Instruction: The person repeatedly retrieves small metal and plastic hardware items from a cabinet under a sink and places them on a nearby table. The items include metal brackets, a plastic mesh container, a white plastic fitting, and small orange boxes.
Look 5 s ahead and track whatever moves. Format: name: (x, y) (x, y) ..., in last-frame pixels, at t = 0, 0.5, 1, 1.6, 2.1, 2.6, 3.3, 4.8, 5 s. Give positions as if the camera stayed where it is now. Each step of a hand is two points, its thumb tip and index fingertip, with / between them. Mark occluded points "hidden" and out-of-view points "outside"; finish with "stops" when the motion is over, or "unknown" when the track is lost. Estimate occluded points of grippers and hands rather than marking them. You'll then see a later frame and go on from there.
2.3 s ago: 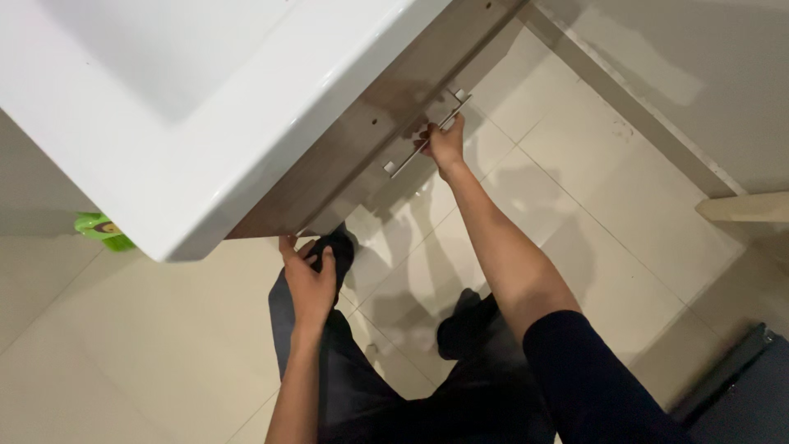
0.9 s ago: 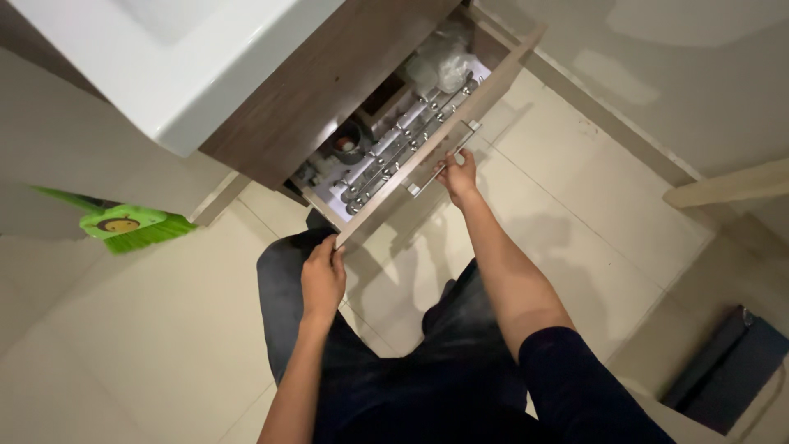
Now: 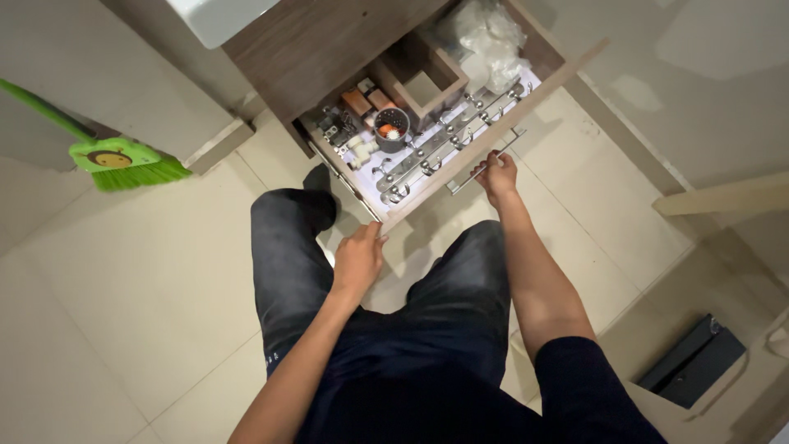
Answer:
small metal bracket: hidden hidden hidden hidden hidden hidden hidden (438, 166) (450, 155)
left hand: (382, 238)/(379, 228) (383, 243)/(381, 225) (367, 241)/(378, 222) (329, 224)/(330, 207) (322, 211)/(325, 193) (361, 190)/(343, 177) (361, 188)/(344, 177) (355, 141)/(354, 134) (350, 134)/(352, 123)
right hand: (489, 151)/(490, 150) (492, 157)/(491, 153) (464, 126)/(466, 107) (360, 159)/(340, 136) (355, 159)/(340, 142) (345, 153)/(339, 153) (335, 154)/(335, 144) (445, 170)/(441, 160) (457, 160)/(450, 151)

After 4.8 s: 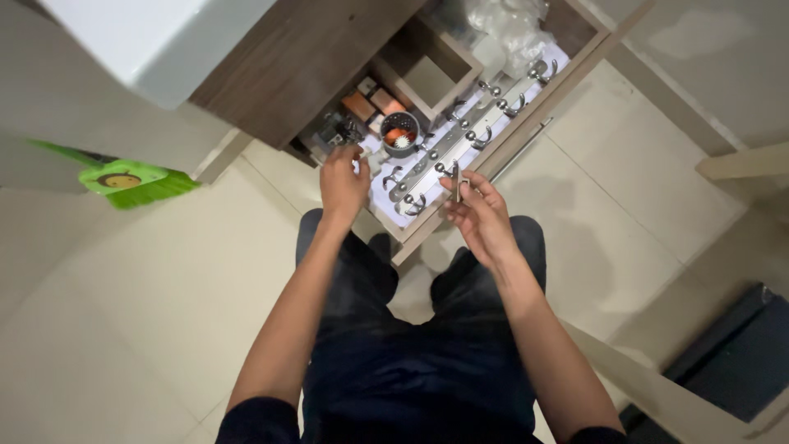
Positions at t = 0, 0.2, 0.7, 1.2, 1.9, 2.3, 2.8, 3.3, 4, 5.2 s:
small metal bracket: (459, 186) (471, 174) (546, 154) (678, 312) outside outside outside outside outside outside
left hand: (363, 161)/(361, 153) (358, 153)/(358, 139) (519, 147)/(527, 126) (770, 333)/outside outside outside outside outside outside (305, 289)/(306, 278)
right hand: (467, 189)/(461, 176) (479, 174)/(471, 161) (557, 153)/(557, 138) (710, 325)/(723, 309) outside outside outside outside outside (336, 156)/(334, 146)

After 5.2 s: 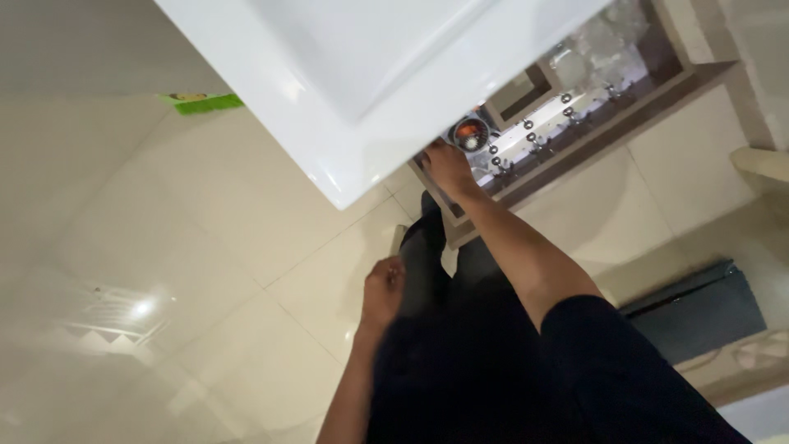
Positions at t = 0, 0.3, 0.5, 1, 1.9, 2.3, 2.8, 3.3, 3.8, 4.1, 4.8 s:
small metal bracket: hidden hidden hidden (443, 168) (613, 328) (716, 379) outside outside outside outside outside
left hand: (399, 269)/(399, 259) (396, 269)/(394, 259) (394, 263)/(392, 254) (423, 241)/(422, 231) (599, 322)/(600, 311) (683, 358)/(679, 344) (745, 403)/(750, 393) outside outside outside outside
right hand: (423, 151)/(421, 139) (402, 128)/(400, 116) (404, 126)/(404, 114) (447, 176)/(448, 165) (622, 359)/(647, 349) (712, 388)/(737, 389) outside outside outside outside outside

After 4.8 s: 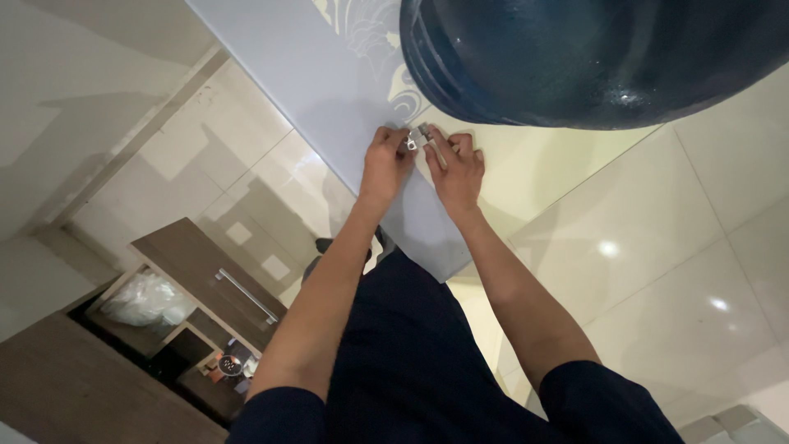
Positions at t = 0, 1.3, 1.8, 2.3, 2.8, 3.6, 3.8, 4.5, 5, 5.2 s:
small metal bracket: hidden hidden hidden hidden hidden hidden (224, 413) outside (278, 279) (355, 226)
left hand: (412, 151)/(410, 131) (399, 174)/(375, 140) (259, 316)/(241, 312) (269, 409)/(259, 407) outside outside/(269, 441) outside/(239, 441) outside (254, 330)/(250, 315) (289, 289)/(284, 274)
right hand: (425, 150)/(431, 128) (433, 147)/(439, 126) (406, 173)/(401, 159) (244, 353)/(233, 354) (239, 401)/(236, 397) (235, 388)/(232, 384) (224, 415)/(223, 407) (204, 437)/(197, 425) (280, 286)/(283, 274) (354, 227)/(359, 219)

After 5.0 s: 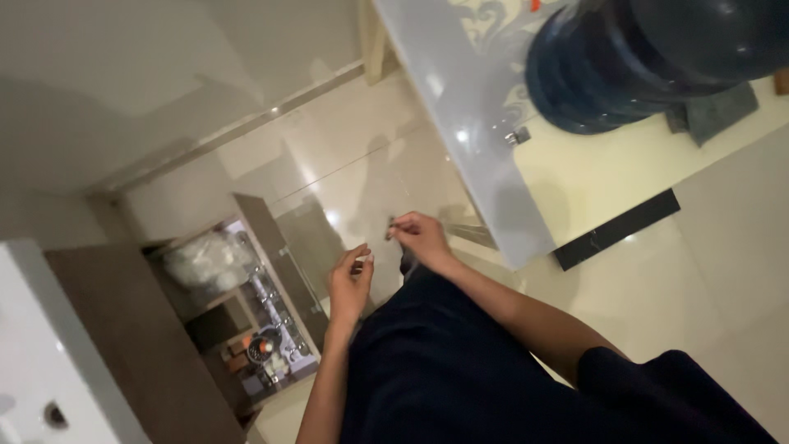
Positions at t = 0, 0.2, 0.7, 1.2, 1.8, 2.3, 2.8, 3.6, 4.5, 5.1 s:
small metal bracket: (391, 228) (463, 199) (519, 168) (529, 153) (526, 141) (526, 142) (526, 139) (528, 141) (518, 150) (518, 150)
left hand: (370, 259)/(367, 247) (408, 230)/(404, 218) (469, 188)/(469, 179) (503, 163)/(500, 135) (515, 153)/(514, 128) (508, 151)/(515, 127) (507, 149)/(515, 127) (509, 151)/(512, 125) (327, 303)/(311, 296) (284, 443)/(272, 440)
right hand: (393, 233)/(394, 226) (464, 198)/(467, 194) (516, 168)/(525, 157) (522, 157)/(535, 148) (523, 152)/(536, 137) (519, 154)/(542, 133) (518, 151)/(538, 132) (520, 152)/(539, 133) (526, 148)/(527, 139) (289, 371)/(279, 370)

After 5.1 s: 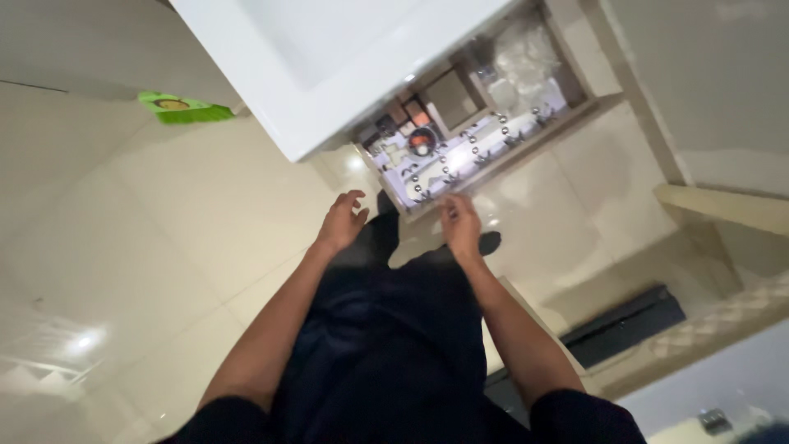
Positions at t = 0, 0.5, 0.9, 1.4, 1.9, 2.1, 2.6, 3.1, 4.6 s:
small metal bracket: hidden hidden hidden (396, 158) (474, 213) (524, 230) (639, 309) (683, 408) (727, 416)
left hand: (366, 213)/(363, 196) (343, 226)/(340, 213) (324, 247)/(320, 236) (332, 228)/(331, 216) (444, 219)/(445, 201) (511, 250)/(516, 214) (629, 315)/(647, 299) (674, 388)/(686, 382) (714, 407)/(728, 411)
right hand: (446, 207)/(446, 196) (378, 157)/(380, 144) (378, 141)/(380, 142) (392, 157)/(394, 147) (479, 214)/(477, 199) (535, 236)/(528, 218) (639, 317)/(650, 304) (679, 409)/(689, 412) (699, 442)/outside

